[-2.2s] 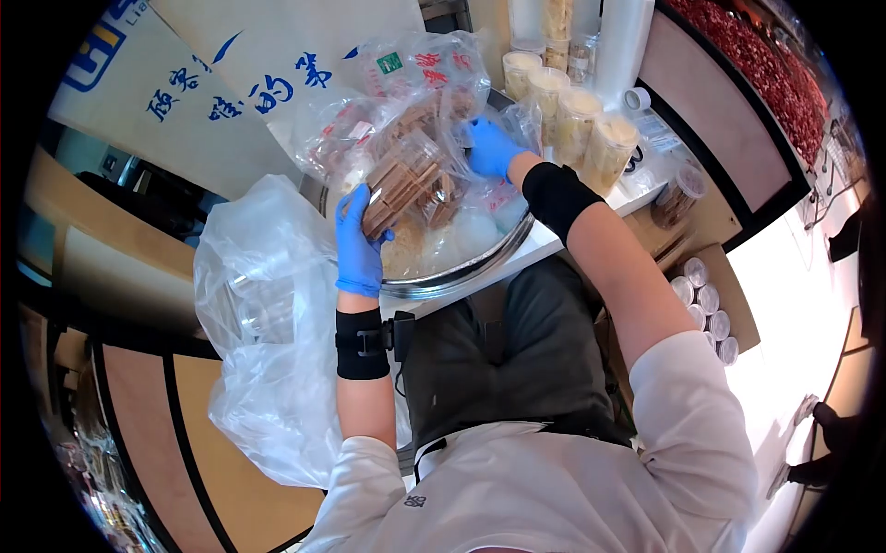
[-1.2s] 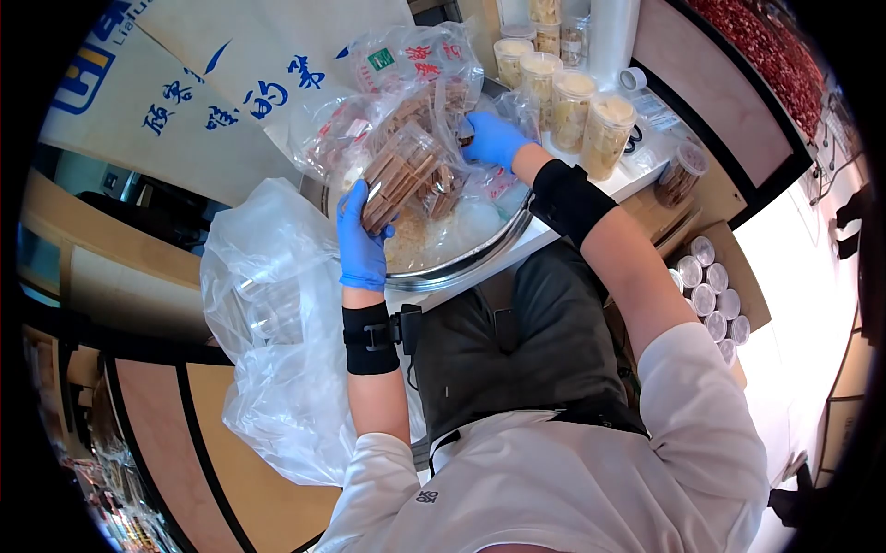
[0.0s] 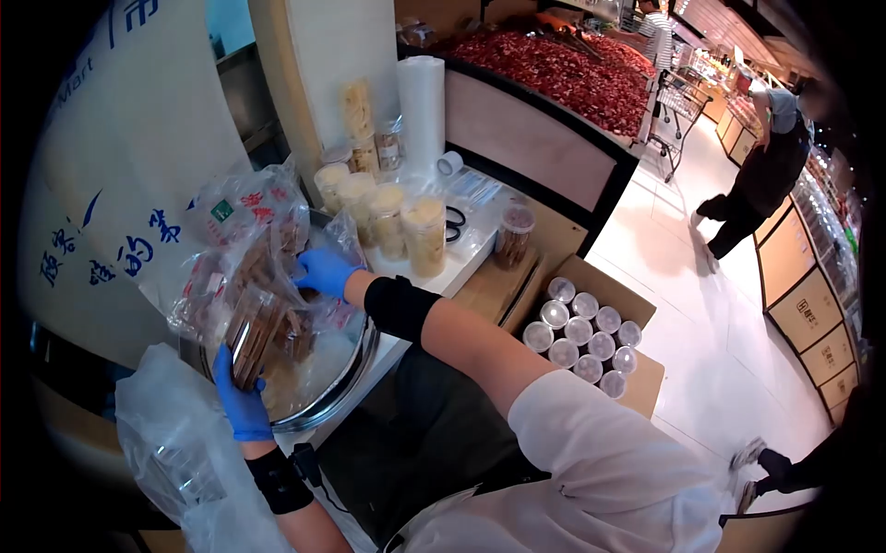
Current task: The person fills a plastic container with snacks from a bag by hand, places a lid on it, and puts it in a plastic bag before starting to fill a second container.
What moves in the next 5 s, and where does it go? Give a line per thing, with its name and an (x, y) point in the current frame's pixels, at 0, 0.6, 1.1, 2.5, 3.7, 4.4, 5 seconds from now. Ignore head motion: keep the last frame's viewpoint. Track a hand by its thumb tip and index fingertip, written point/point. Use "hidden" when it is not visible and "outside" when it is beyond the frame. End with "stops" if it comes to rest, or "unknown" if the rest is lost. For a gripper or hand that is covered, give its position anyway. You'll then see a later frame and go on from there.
right hand: (292, 282)/(302, 270) (303, 294)/(305, 277) (303, 293)/(298, 281) (311, 292)/(308, 286) (312, 291)/(314, 287) (309, 284)/(311, 277) (305, 284)/(299, 273)

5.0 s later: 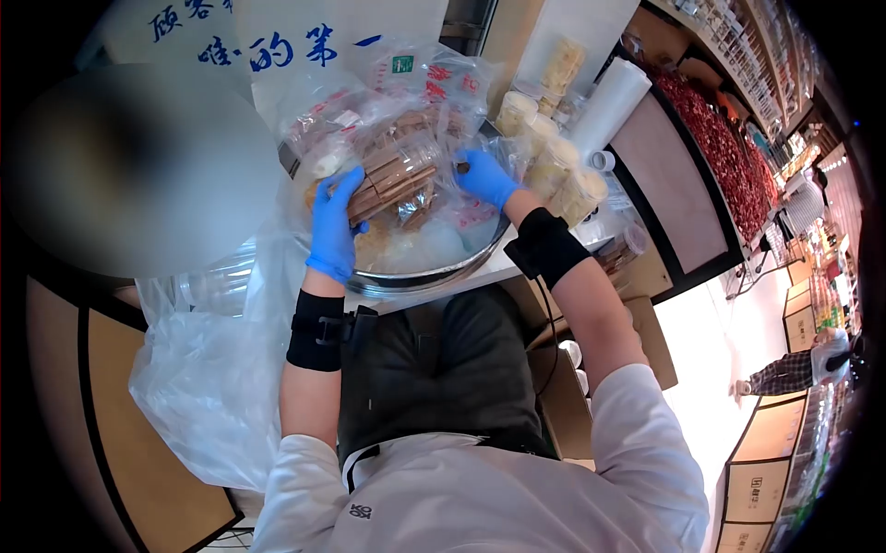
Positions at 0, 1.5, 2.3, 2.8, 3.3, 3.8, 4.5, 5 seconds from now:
bunch of brown snack sticks: (462, 167) (463, 163) (448, 164) (460, 164) (462, 160) (500, 174) (456, 169) hidden
right hand: (452, 172)/(450, 159) (468, 154)/(464, 155) (457, 152)/(453, 158) (462, 160)/(465, 159) (463, 146)/(466, 141) (496, 144)/(484, 139) (455, 168)/(457, 154) (469, 161)/(464, 153)

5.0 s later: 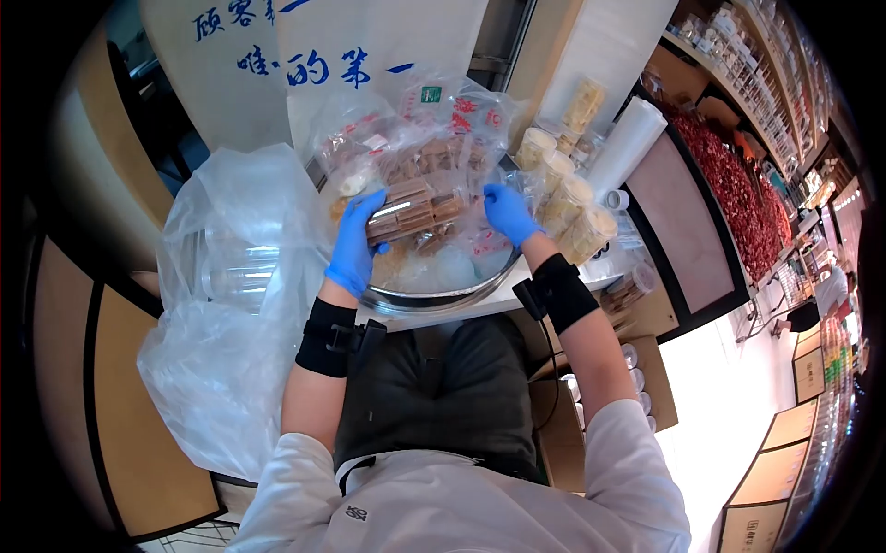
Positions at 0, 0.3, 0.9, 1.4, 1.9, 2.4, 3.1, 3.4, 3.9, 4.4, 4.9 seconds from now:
bunch of brown snack sticks: hidden hidden hidden hidden hidden (488, 187) (478, 197) (468, 200) hidden hidden hidden
left hand: (375, 192)/(381, 194) (370, 192)/(379, 195) (374, 192)/(388, 197) (373, 192)/(389, 198) (377, 192)/(388, 196) (380, 193)/(389, 197) (379, 194)/(390, 196) (377, 193)/(389, 198) (376, 195)/(380, 189) (379, 207)/(368, 182) (387, 218)/(378, 191)
right hand: (487, 193)/(483, 184) (468, 207)/(459, 194) (472, 197)/(469, 187) (470, 196)/(471, 192) (469, 208)/(466, 193) (497, 195)/(495, 182) (487, 199)/(473, 174) (477, 192)/(469, 187) (474, 229)/(475, 188) (470, 233)/(471, 193) (467, 219)/(461, 210)

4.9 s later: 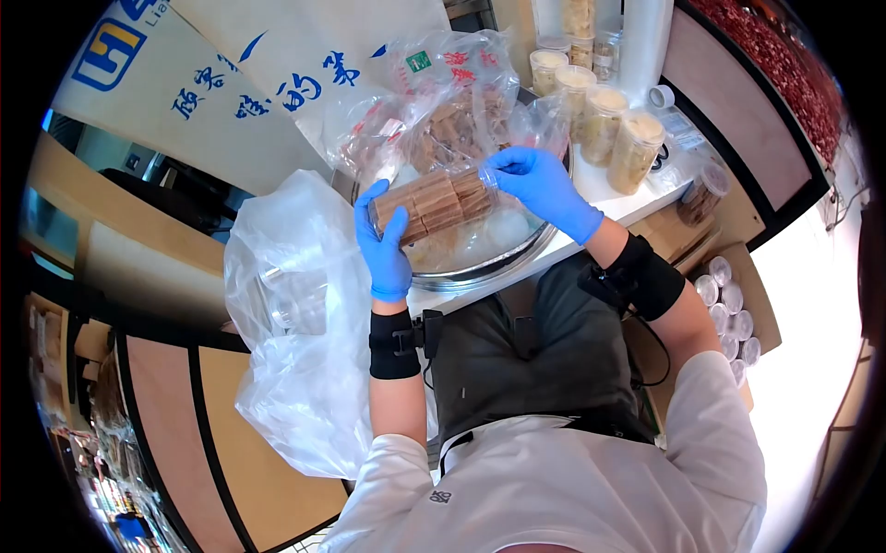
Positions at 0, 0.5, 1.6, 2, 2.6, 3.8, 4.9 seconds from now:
clear plastic snack jar: (432, 203) (423, 191) (413, 188) (413, 189) (422, 191) stops
bunch of brown snack sticks: hidden hidden hidden (497, 117) (480, 154) (475, 147) (468, 158)
left hand: (401, 208)/(385, 185) (374, 204)/(369, 183) (372, 203)/(363, 187) (368, 199)/(369, 184) (369, 196)/(380, 182) stops
right hand: (486, 177)/(480, 169) (490, 197)/(470, 167) (507, 141)/(504, 134) (511, 114)/(507, 104) (486, 155)/(473, 140) (469, 141)/(476, 122) (474, 152)/(466, 135)

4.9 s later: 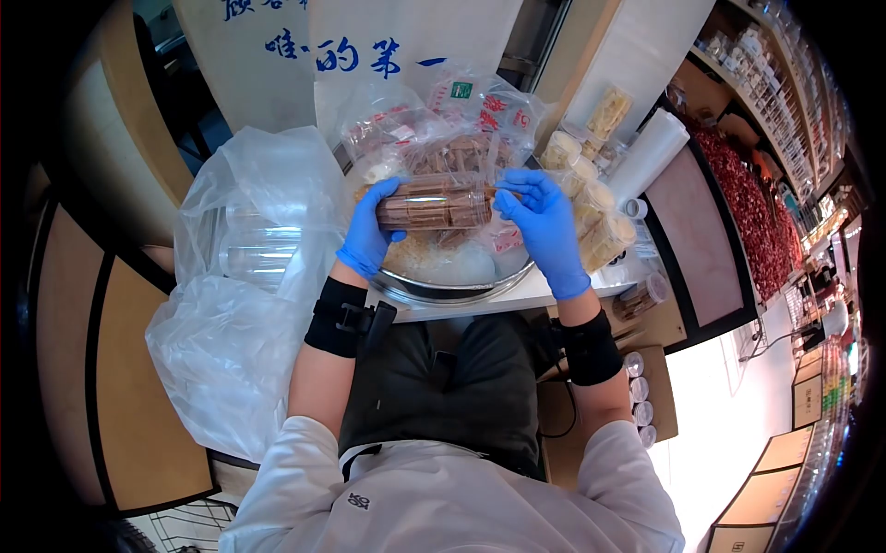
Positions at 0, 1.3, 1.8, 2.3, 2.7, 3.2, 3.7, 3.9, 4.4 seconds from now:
clear plastic snack jar: (435, 202) (433, 203) (440, 213) (414, 188) (393, 164) (398, 164) (390, 175) (383, 174) (391, 177)
left hand: (389, 179)/(401, 181) (387, 180)/(401, 179) (410, 192)/(407, 179) (357, 178)/(384, 171) (356, 169)/(392, 164) (359, 165)/(388, 157) (358, 173)/(383, 170) stops
right hand: (508, 190)/(505, 174) (500, 237)/(490, 211) (505, 198)/(503, 192) (472, 207)/(466, 184) (469, 211)/(465, 198) (474, 208)/(475, 205) (476, 211)/(478, 203) (478, 209)/(480, 204) (480, 210)/(482, 197)

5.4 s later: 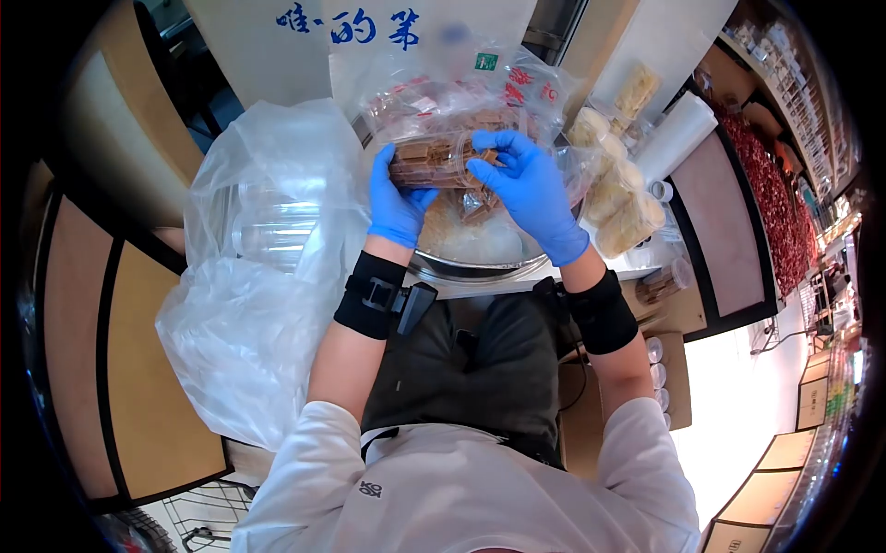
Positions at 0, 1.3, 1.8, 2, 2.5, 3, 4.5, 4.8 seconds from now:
clear plastic snack jar: (440, 160) (443, 167) (445, 165) (451, 168) (452, 170) (452, 169) (455, 174) (476, 176)
brown snack stick: hidden hidden hidden (560, 136) (500, 152) hidden hidden hidden
left hand: (390, 144)/(413, 144) (398, 142)/(423, 142) (400, 140)/(427, 140) (403, 145)/(423, 147) (406, 143)/(427, 147) (406, 143)/(428, 147) (420, 143)/(448, 145) (414, 147)/(427, 165)
right hand: (473, 162)/(479, 140) (513, 175)/(517, 163) (533, 172)/(536, 159) (554, 144)/(565, 132) (494, 161)/(505, 144) (486, 176)/(498, 145) (450, 185)/(480, 134) (483, 175)/(502, 147)

